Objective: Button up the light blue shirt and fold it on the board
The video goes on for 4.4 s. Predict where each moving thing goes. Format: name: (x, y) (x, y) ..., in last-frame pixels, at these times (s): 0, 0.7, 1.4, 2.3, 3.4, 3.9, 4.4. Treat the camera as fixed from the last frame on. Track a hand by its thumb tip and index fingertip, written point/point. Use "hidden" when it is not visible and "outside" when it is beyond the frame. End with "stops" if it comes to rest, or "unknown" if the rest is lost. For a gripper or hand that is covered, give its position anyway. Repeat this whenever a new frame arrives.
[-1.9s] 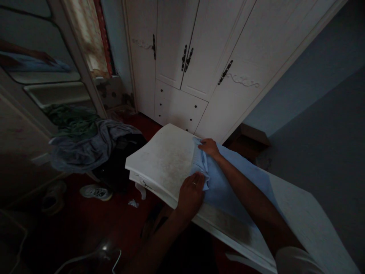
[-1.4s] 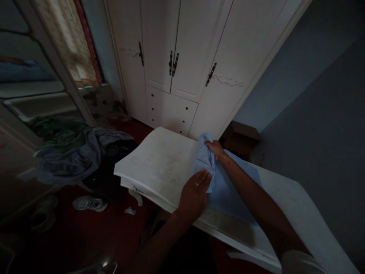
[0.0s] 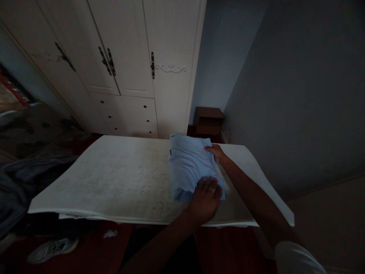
light blue shirt: (193, 165) (192, 167) (195, 171) (196, 170) (197, 172) (193, 171) (193, 172)
left hand: (221, 202)/(222, 190) (228, 213)/(228, 194) (206, 213)/(210, 203) (171, 197)/(185, 185) (181, 180)/(177, 168) (187, 191)/(179, 172) (179, 203)/(173, 184)

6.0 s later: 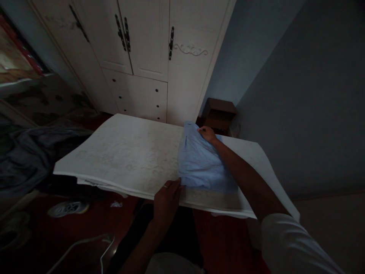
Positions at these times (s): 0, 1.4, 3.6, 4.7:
left hand: (180, 185)/(182, 182) (187, 197)/(198, 188) (189, 132)/(186, 137) (191, 137)/(187, 138)
right hand: (199, 129)/(198, 131) (189, 121)/(188, 121) (233, 163)/(235, 166) (218, 140)/(220, 145)

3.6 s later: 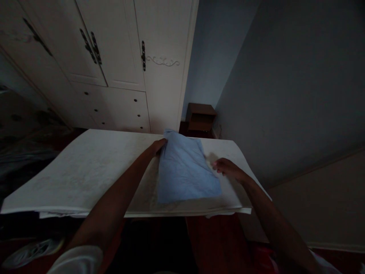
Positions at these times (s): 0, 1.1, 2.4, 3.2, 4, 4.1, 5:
left hand: (168, 140)/(166, 145) (171, 145)/(167, 146) (197, 176)/(191, 160) (211, 201)/(204, 173) (216, 204)/(210, 185) (207, 188)/(201, 173) (160, 182)/(155, 172)
right hand: (211, 165)/(214, 166) (196, 144)/(199, 148) (221, 189)/(217, 180) (176, 140)/(180, 134) (186, 140)/(191, 136) (190, 141)/(194, 137) (196, 140)/(198, 139)

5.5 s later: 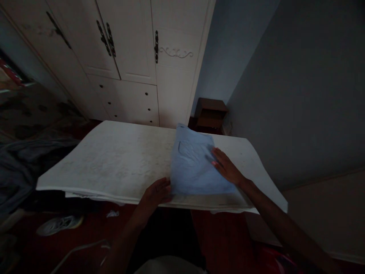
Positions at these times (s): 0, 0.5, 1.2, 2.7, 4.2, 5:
left hand: (169, 184)/(167, 178) (176, 193)/(171, 179) (174, 190)/(171, 171) (181, 201)/(193, 192) (188, 160)/(188, 152) (188, 159)/(188, 151)
right hand: (213, 163)/(210, 151) (201, 162)/(197, 156) (202, 155)/(201, 151) (172, 132)/(174, 128) (222, 176)/(222, 164) (229, 177)/(228, 170)

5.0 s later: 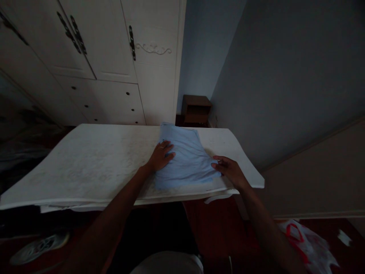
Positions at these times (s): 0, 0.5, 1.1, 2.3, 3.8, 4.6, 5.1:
left hand: (174, 154)/(174, 147) (175, 153)/(174, 146) (160, 171)/(154, 169) (161, 180)/(158, 194) (160, 172)/(159, 162) (158, 175)/(156, 183) (165, 166)/(159, 171)
right hand: (212, 165)/(212, 159) (216, 175)/(213, 176) (193, 149)/(191, 141) (157, 130)/(161, 125) (173, 128)/(174, 123) (189, 135)/(192, 136) unknown

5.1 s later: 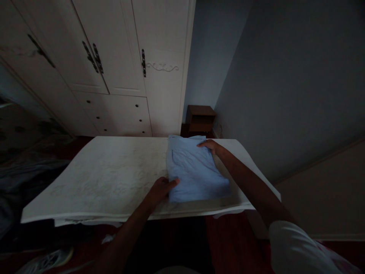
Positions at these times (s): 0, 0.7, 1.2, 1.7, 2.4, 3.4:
light blue shirt: (194, 170) (198, 170) (225, 166) (234, 167) (236, 166) (229, 163)
left hand: (179, 179)/(172, 184) (183, 182)/(178, 180) (213, 176)/(208, 173) (226, 176)/(210, 165) (243, 193)/(238, 174) (246, 199)/(243, 179)

